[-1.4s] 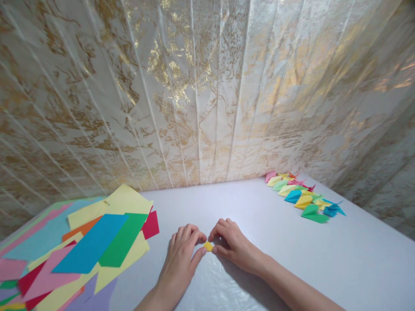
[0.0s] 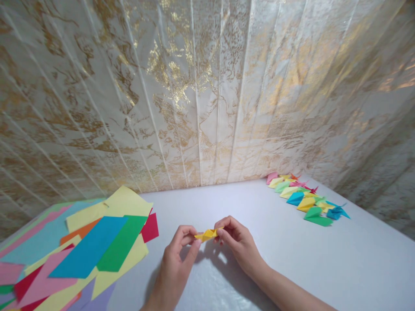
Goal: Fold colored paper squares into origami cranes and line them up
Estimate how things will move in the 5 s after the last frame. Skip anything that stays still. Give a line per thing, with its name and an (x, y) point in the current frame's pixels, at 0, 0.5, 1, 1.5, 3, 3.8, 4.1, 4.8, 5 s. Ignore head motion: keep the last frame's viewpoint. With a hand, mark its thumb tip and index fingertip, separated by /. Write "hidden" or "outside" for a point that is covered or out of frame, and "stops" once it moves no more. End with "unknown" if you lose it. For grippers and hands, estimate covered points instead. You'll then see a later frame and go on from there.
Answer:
yellow origami crane: (207, 235) (204, 242) (207, 244) (213, 240) (207, 243) (207, 242) (206, 243) (203, 255) (203, 254)
left hand: (201, 239)/(199, 236) (208, 242)/(212, 246) (206, 244)/(207, 254) (201, 238)/(202, 247) (200, 248)/(205, 240) (199, 243)/(203, 235) (199, 244)/(203, 237) (197, 248)/(205, 254) (200, 253)/(207, 255)
right hand: (217, 229)/(217, 234) (214, 234)/(216, 240) (210, 244)/(216, 248) (214, 242)/(215, 245) (216, 236)/(210, 232) (215, 245)/(209, 233) (218, 243)/(208, 234) (212, 247)/(207, 241) (212, 249)/(206, 243)

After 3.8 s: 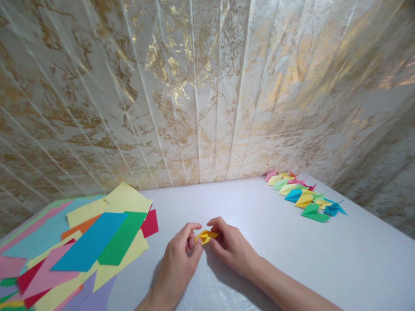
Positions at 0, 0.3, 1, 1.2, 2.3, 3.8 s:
yellow origami crane: (206, 237) (205, 238) (201, 250) (201, 249) (208, 239) (201, 244)
left hand: (198, 238)/(202, 231) (198, 239)/(202, 232) (196, 243)/(204, 248) (198, 248)/(206, 250) (197, 239)/(203, 237) (198, 249)/(201, 231)
right hand: (213, 240)/(207, 229) (216, 238)/(206, 230) (211, 242)/(206, 237) (211, 244)/(205, 238) (218, 238)/(210, 234) (210, 238)/(206, 238)

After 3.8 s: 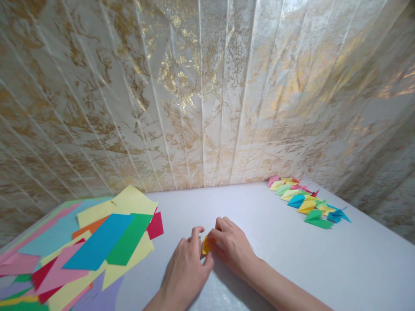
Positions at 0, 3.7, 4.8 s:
yellow origami crane: (206, 246) (346, 227) (346, 227)
right hand: (214, 241)/(210, 241) (206, 257)/(198, 258) (199, 282)/(189, 271)

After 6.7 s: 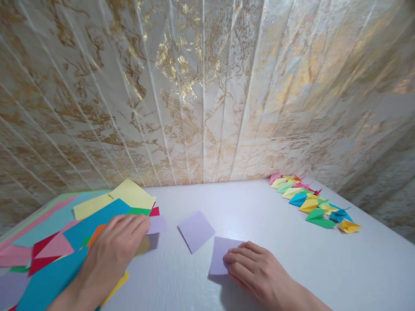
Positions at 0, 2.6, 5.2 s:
lavender paper square: (226, 257) (220, 258) (219, 272)
lavender paper sheet: (150, 225) (128, 240) (128, 240)
left hand: (141, 231)/(149, 233) (208, 286)/(217, 271) unknown
right hand: (232, 270)/(230, 279) (228, 248)/(222, 252) (230, 272)/(228, 278)

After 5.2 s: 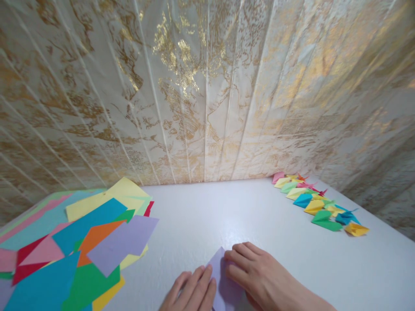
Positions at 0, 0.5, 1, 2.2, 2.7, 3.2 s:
lavender paper square: (222, 278) (218, 269) (217, 268) (221, 266) stops
right hand: (234, 279)/(231, 286) (233, 270)/(229, 269) (230, 261)/(224, 267) (224, 273)/(221, 263) (235, 278)/(222, 263) (247, 284)/(225, 258)

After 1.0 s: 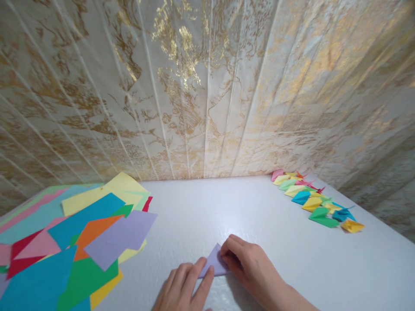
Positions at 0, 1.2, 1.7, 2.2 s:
right hand: (229, 256)/(222, 261) (223, 267)/(219, 258) (234, 272)/(221, 258) (246, 279)/(223, 253)

